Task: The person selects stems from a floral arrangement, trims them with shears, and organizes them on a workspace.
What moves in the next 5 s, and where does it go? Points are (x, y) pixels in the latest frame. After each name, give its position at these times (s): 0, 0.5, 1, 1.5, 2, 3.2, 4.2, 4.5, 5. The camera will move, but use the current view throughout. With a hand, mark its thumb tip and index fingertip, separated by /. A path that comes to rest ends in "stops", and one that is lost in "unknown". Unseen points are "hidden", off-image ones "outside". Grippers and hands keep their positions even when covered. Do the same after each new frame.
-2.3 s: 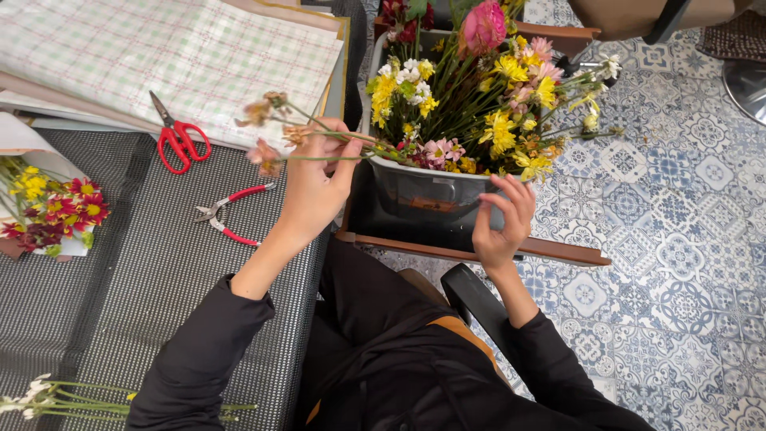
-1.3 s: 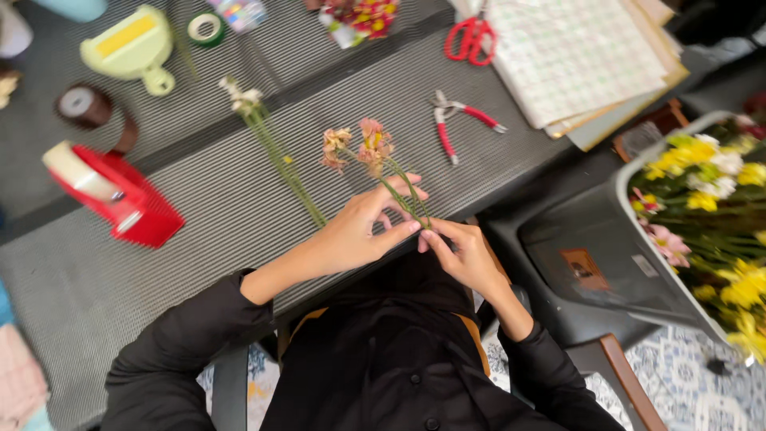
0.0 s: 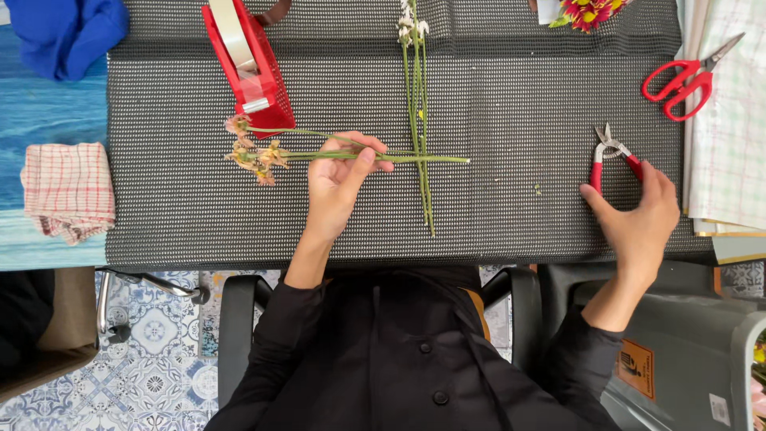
red-handled pruning shears: (614, 158) (575, 175) (503, 190) (505, 196) (506, 199) (505, 200) (505, 187) stops
wilted peach flower stem: (341, 154) (359, 144) (375, 134) (381, 133) (383, 135) (389, 133) (415, 187) stops
left hand: (371, 153)/(370, 145) (395, 149)/(398, 147) (396, 137)/(397, 138) (395, 134)/(396, 134) (396, 135)/(398, 135) (402, 136)/(403, 135) (435, 193)/(436, 192) (439, 197)/(441, 195) (440, 197)/(441, 198)
right hand: (586, 187)/(644, 161) (548, 215)/(536, 162) (499, 226)/(470, 197) (504, 230)/(477, 202) (505, 237)/(479, 209) (492, 226)/(488, 214) (485, 217)/(476, 188) stops

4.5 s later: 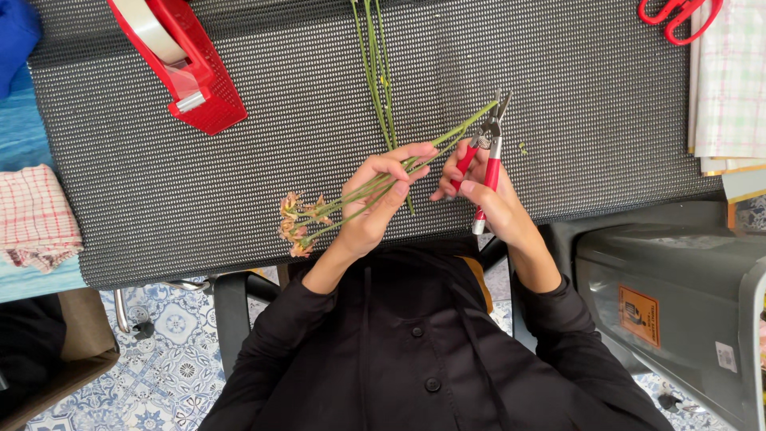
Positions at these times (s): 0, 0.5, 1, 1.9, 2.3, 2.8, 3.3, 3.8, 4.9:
red-handled pruning shears: (483, 153) (486, 153) (487, 155) (573, 128) (580, 110) (575, 110) (580, 118) stops
wilted peach flower stem: (383, 177) (383, 176) (371, 166) (316, 143) (331, 93) (346, 73) (359, 90) (373, 74) (405, 84)
white flower stem: (382, 91) (382, 91) (382, 91) (382, 91) (382, 91) (382, 91) (382, 91) (382, 91) (356, 91)
left hand: (407, 181)/(410, 177) (409, 180)/(410, 180) (389, 164)/(394, 165) (340, 125)/(353, 128) (364, 101)/(355, 109) (379, 78)/(355, 76) (380, 87)/(361, 74) (380, 67)/(375, 62) (392, 90)/(382, 67)
right hand: (462, 189)/(454, 157) (464, 187)/(456, 158) (460, 188)/(459, 165) (532, 149)/(566, 111) (539, 129)/(619, 94) (537, 121)/(608, 95) (407, 168)/(407, 137) (395, 160)/(400, 134) (407, 158)/(411, 134)

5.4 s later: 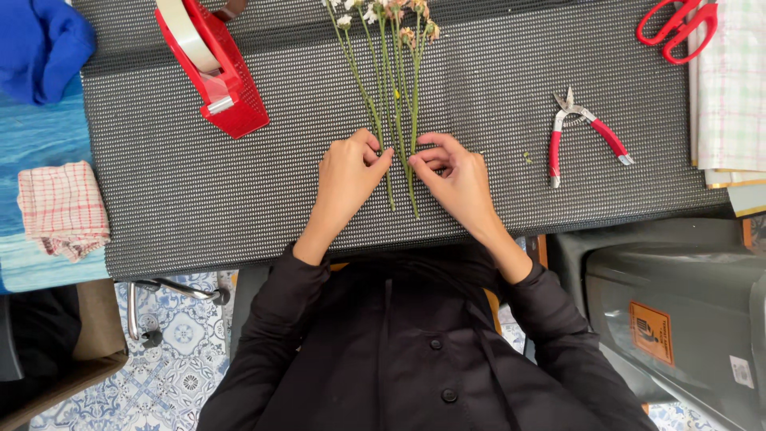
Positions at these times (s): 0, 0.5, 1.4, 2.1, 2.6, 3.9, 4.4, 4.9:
left hand: (393, 151)/(376, 153) (400, 148)/(391, 144) (429, 183)/(418, 169) outside outside outside outside outside
right hand: (413, 160)/(418, 143) (412, 161)/(411, 150) (587, 255)/(588, 243) outside outside outside outside outside/(763, 427)

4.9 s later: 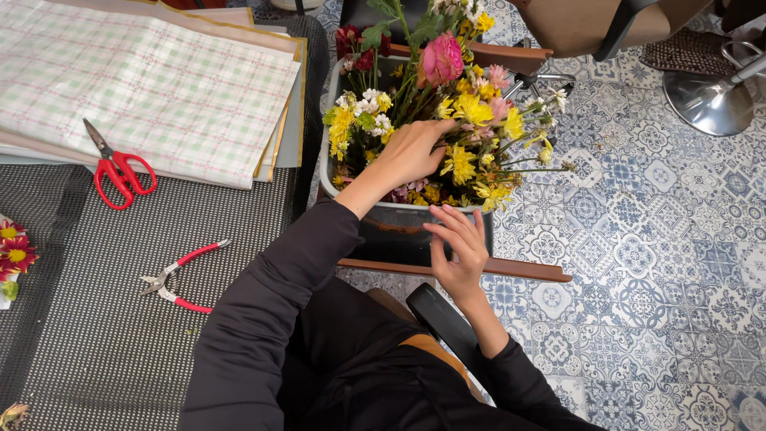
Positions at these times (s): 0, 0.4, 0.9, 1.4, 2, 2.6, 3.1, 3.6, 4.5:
yellow flower stem: (452, 126) (443, 111) (421, 83) (247, 183) (205, 244) (136, 317) outside outside outside
left hand: (441, 145)/(459, 121) (437, 130)/(445, 110) (442, 92)/(441, 79) (301, 161)/(304, 149) (257, 212)/(253, 206) (202, 251)/(201, 247) (86, 378)/(90, 349) outside outside
right hand: (435, 229)/(422, 226) (437, 229)/(422, 226) (439, 230)/(424, 231) (437, 229)/(421, 232) (434, 228)/(418, 231) (379, 230)/(379, 205) (275, 277)/(268, 274) (181, 401)/(172, 404) (177, 344)/(146, 280)

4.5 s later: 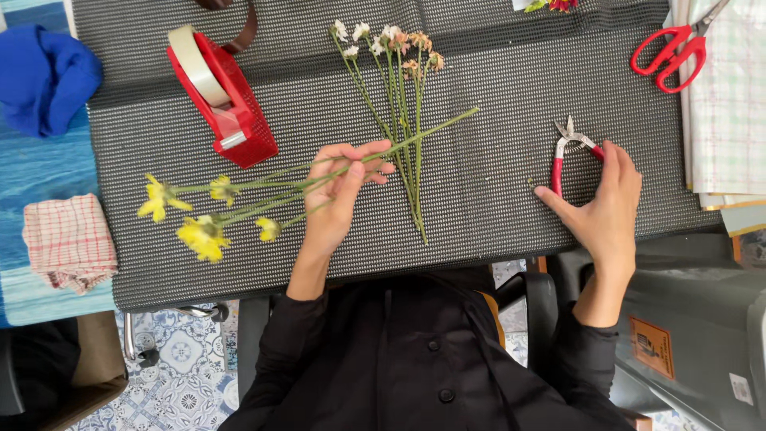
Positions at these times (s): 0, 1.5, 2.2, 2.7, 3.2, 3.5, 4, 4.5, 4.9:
red-handled pruning shears: (574, 153) (521, 213) stops
left hand: (364, 166)/(364, 157) (371, 187)/(378, 193) (377, 182)/(383, 187) (377, 182)/(383, 187) (379, 182)/(385, 186) (379, 180)/(383, 183) stops
right hand: (541, 190)/(605, 142) (517, 248)/(489, 209) (522, 246)/(491, 205) (523, 248)/(493, 210) (525, 249)/(495, 211) (526, 251)/(496, 212) (527, 250)/(498, 214) (525, 251)/(496, 215) (519, 248)/(498, 220)

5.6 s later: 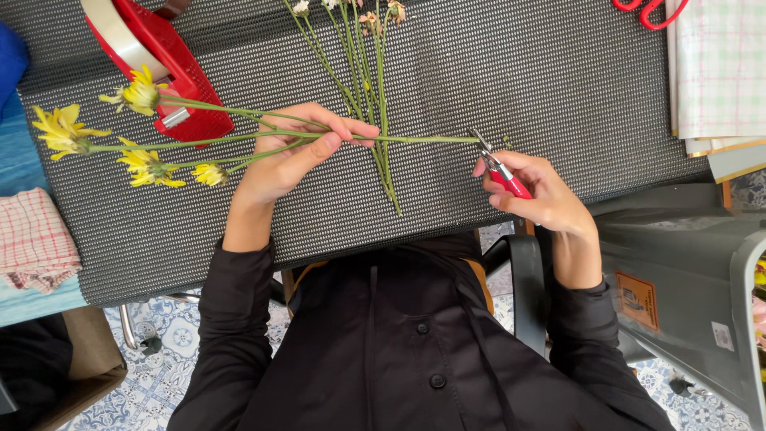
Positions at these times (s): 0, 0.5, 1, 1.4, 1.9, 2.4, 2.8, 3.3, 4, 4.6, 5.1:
red-handled pruning shears: (503, 174) (498, 178) (495, 179) (497, 179) (551, 125) (549, 112) stops
yellow flower stem: (261, 133) (265, 130) (265, 122) (268, 116) (283, 84) (328, 85) (355, 77) (383, 76) (384, 65) (403, 62) (400, 63)
left hand: (342, 136)/(352, 138) (347, 134)/(356, 137) (348, 129)/(358, 133) (351, 126)/(360, 129) (342, 115)/(342, 97) (358, 107)/(354, 93) (388, 93)/(380, 88) (397, 102)/(394, 81) (383, 163)/(369, 159) (384, 164)/(375, 172) (393, 174)/(387, 164)
right hand: (487, 203)/(474, 177) (484, 206)/(473, 181) (482, 204)/(472, 182) (482, 201)/(475, 181) (518, 144)/(559, 104) (527, 123)/(576, 88) (477, 141)/(476, 123) (390, 162)/(393, 175) (394, 146)/(389, 151) (407, 134)/(399, 143) (405, 137)/(399, 146)

